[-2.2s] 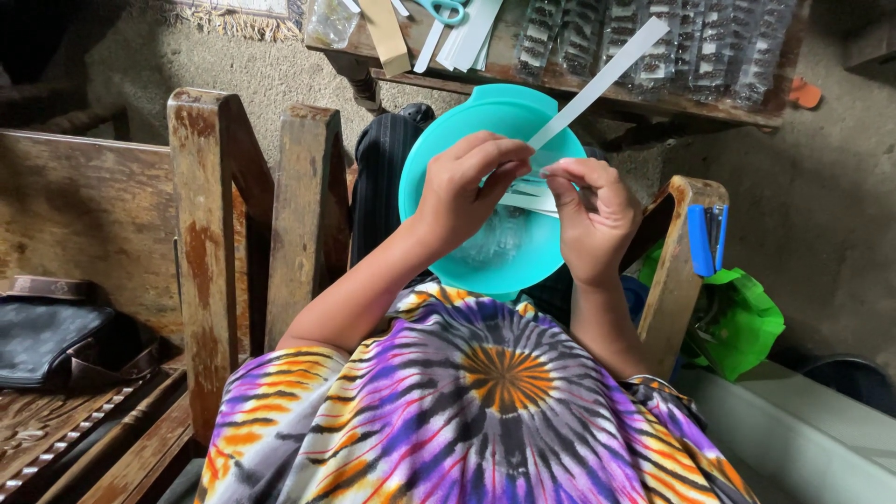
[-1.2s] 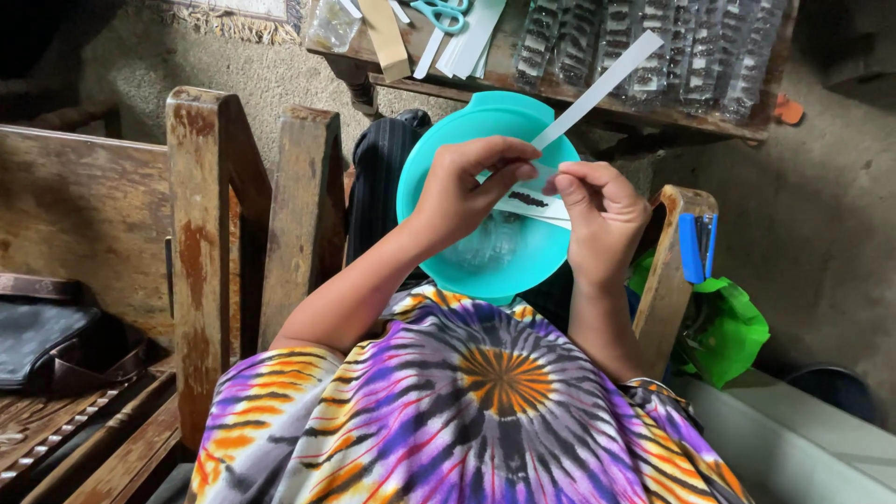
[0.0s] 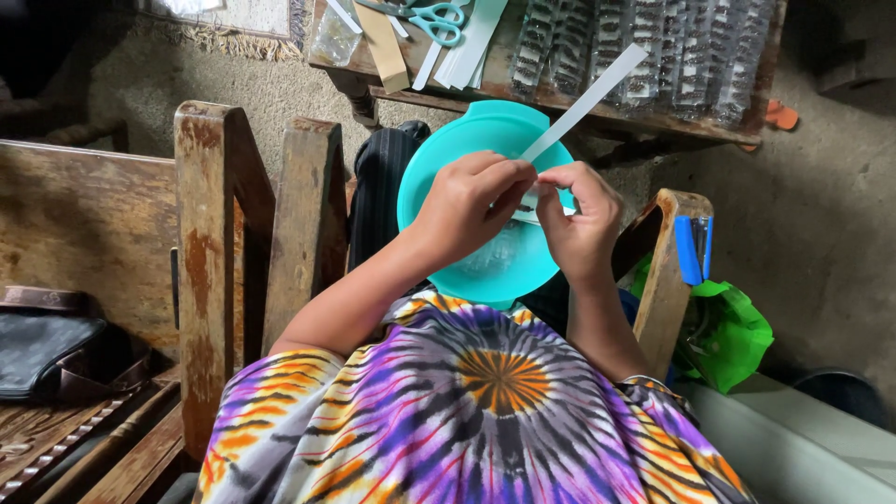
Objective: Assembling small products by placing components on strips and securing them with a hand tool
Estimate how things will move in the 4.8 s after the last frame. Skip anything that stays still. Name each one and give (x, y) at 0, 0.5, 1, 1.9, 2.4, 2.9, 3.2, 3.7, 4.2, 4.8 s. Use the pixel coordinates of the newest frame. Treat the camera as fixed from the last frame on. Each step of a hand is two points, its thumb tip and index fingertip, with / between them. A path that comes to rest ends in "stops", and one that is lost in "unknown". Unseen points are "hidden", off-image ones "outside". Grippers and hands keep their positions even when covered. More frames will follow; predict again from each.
small clear sachet of dark bits: (531, 195) (567, 168) (529, 159) (542, 181) (535, 193) (533, 181) (535, 180) (533, 190) (533, 200) (539, 203)
left hand: (523, 179)/(534, 179) (504, 160)/(515, 154) (507, 143)/(525, 119) (521, 180)/(540, 167) (523, 180)/(538, 178) (525, 176)/(534, 167) (526, 173)/(534, 167) (525, 175)/(532, 178) (529, 188)/(532, 199) (529, 194)/(527, 200)
right hand: (541, 176)/(537, 182) (588, 156)/(577, 155) (545, 147)/(544, 151) (569, 166)/(566, 172) (563, 172)/(557, 173) (547, 176)/(553, 170) (547, 180)/(546, 171) (547, 181)/(544, 178) (543, 189)/(538, 189) (555, 191)/(552, 188)

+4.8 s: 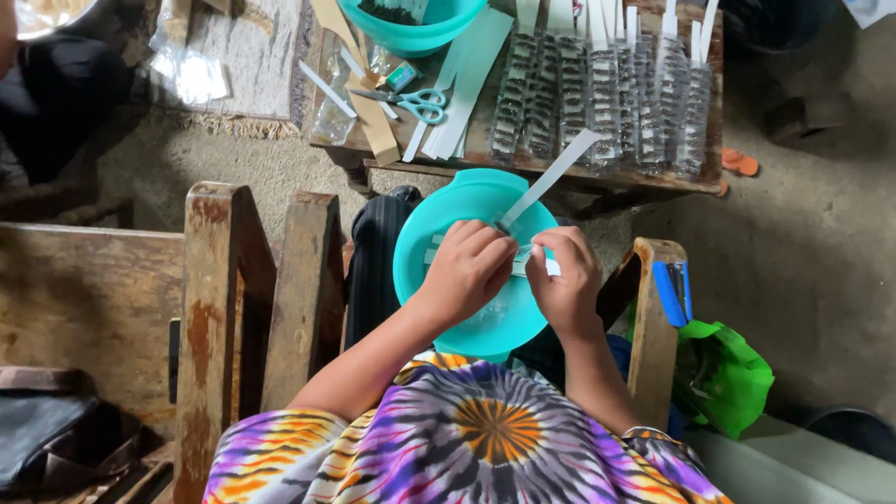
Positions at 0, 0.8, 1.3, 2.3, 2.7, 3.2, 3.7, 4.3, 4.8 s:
long white strip with attached sachets: (533, 193) (533, 193) (531, 192) (542, 206) (530, 186) (558, 178) (556, 175) (561, 177) (568, 182)
small clear sachet of dark bits: (522, 255) (559, 241) (575, 238) (551, 193) (555, 229) (534, 232) (538, 235) (528, 236) (533, 241)
left hand: (512, 248)/(511, 252) (487, 227)/(482, 240) (499, 229)/(503, 221) (501, 224)/(510, 221) (514, 214)/(523, 204) (523, 224)/(544, 201) (531, 229)/(552, 205) (521, 243)/(546, 202) (523, 242)/(550, 202)
right hand: (536, 243)/(533, 240) (566, 231)/(565, 240) (592, 235)/(596, 242) (572, 182)/(574, 187) (565, 214)/(570, 220) (547, 213)/(552, 213) (550, 217)/(554, 219) (537, 220)/(544, 221) (538, 223)/(545, 226)

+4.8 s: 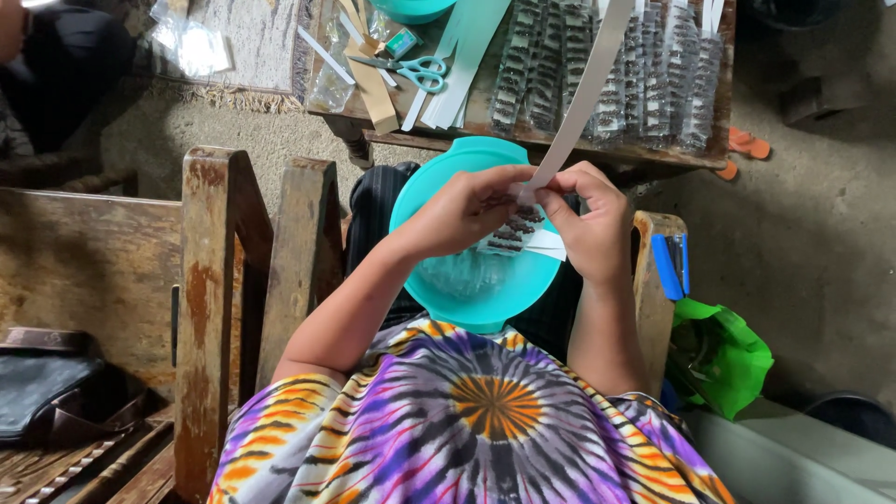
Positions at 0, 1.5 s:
left hand: (517, 206)/(544, 165) (514, 194)/(520, 187)

